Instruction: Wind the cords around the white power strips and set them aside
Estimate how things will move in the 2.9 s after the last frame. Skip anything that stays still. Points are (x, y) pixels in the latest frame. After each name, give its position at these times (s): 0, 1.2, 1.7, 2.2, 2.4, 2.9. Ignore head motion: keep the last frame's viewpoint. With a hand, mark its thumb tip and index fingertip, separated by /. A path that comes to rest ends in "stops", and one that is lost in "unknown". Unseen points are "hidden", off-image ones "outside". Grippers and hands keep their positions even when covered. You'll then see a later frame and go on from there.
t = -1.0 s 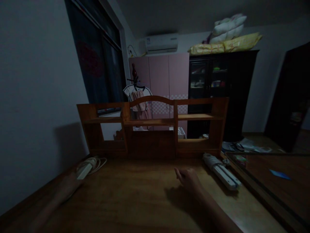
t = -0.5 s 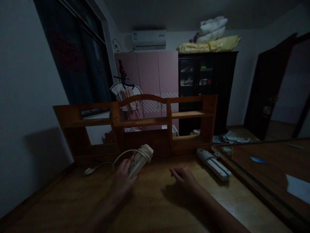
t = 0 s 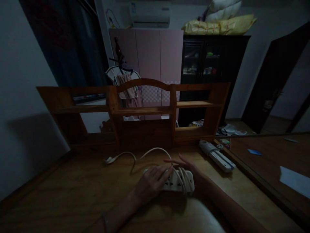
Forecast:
white power strip with cord: (169, 180) (156, 160) (157, 160) (170, 179) (168, 174) (157, 158)
left hand: (164, 180)/(173, 170) (158, 167)/(153, 152) (158, 169)/(154, 153) (165, 184)/(171, 170) (165, 184)/(169, 165) (157, 167)/(153, 153)

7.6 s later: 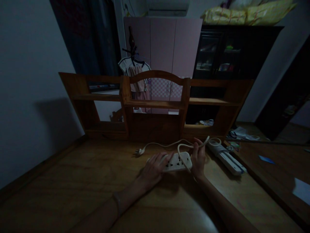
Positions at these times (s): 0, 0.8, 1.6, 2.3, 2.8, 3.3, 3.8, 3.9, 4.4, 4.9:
white power strip with cord: (170, 162) (159, 165) (163, 175) (159, 170) (150, 157) (150, 155) (148, 153) (149, 153) (164, 166) (162, 161)
left hand: (162, 169)/(174, 154) (163, 154)/(166, 158) (170, 171)/(171, 169) (162, 158)/(168, 162) (154, 147)/(159, 152) (156, 149)/(151, 141) (148, 155)/(156, 144) (148, 155)/(157, 145) (164, 167)/(176, 165) (165, 167)/(166, 151)
right hand: (196, 145)/(196, 139) (171, 163)/(170, 156) (193, 143)/(190, 139) (175, 156)/(174, 142) (171, 161)/(172, 163) (170, 161)/(172, 163) (168, 166)/(169, 166) (169, 164)/(172, 165) (178, 161)/(182, 157) (176, 161)/(172, 157)

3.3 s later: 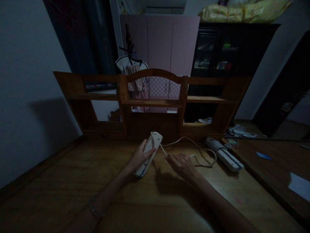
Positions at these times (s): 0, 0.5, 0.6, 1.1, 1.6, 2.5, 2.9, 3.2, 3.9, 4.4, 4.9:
white power strip with cord: (149, 153) (147, 152) (147, 152) (162, 164) (161, 159) (148, 149) (156, 157) (163, 167) (159, 154) (147, 146) (158, 157)
left hand: (155, 148)/(149, 140) (147, 154)/(154, 142) (147, 154)/(156, 144) (162, 166)/(175, 163) (163, 165)/(164, 149) (150, 152)/(152, 137) (156, 157)/(167, 148) (164, 167)/(168, 162) (159, 158)/(161, 144) (146, 150)/(148, 135) (156, 158)/(162, 153)
right hand: (169, 159)/(170, 161) (167, 164)/(168, 164) (168, 162)/(170, 163) (176, 159)/(180, 155) (174, 159)/(171, 155) (166, 169)/(164, 169) (173, 157)/(172, 155) (177, 156)/(176, 153) (172, 154)/(171, 160) (163, 168)/(164, 168) (170, 164)/(176, 161)

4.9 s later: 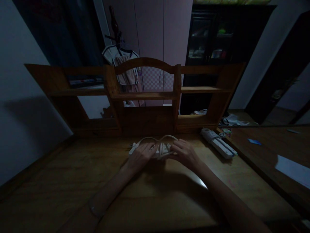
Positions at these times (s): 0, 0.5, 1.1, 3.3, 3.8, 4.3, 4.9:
white power strip with cord: (153, 151) (165, 170) (154, 152) (161, 159) (165, 167) (152, 149) (150, 149)
left hand: (152, 152)/(158, 146) (164, 171)/(170, 167) (155, 158)/(152, 143) (164, 167)/(164, 151) (159, 166)/(166, 161) (156, 152)/(147, 138) (154, 152)/(144, 140)
right hand: (166, 157)/(171, 153) (179, 170)/(171, 157) (162, 155)/(158, 149) (170, 149)/(169, 142) (176, 146)/(169, 143) (171, 141)/(164, 139) (170, 144)/(165, 138)

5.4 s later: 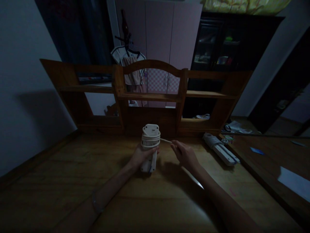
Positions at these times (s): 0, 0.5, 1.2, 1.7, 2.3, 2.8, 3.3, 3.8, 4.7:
white power strip with cord: (150, 148) (150, 151) (150, 152) (149, 149) (142, 141) (142, 141) (141, 144) (156, 156) (165, 165)
left hand: (158, 148)/(156, 145) (152, 142)/(157, 148) (154, 143)/(157, 149) (154, 140)/(155, 143) (150, 139)/(141, 132) (148, 144)/(140, 129) (142, 146)/(143, 136) (158, 158)/(161, 150) (165, 165)/(169, 159)
right hand: (172, 147)/(171, 143) (172, 147)/(174, 148) (171, 149)/(175, 151) (173, 147)/(178, 150) (171, 155)/(168, 152) (170, 163)/(163, 157) (161, 182)/(156, 169) (165, 163)/(164, 160) (172, 152)/(170, 153)

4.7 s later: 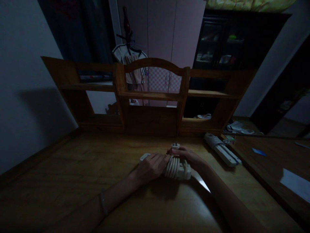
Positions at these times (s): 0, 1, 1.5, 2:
left hand: (165, 164)/(170, 159) (163, 164)/(174, 155) (164, 166)/(177, 163) (165, 167)/(178, 163)
right hand: (173, 151)/(170, 153) (170, 155)/(171, 160) (170, 153)/(169, 157) (171, 152)/(167, 153)

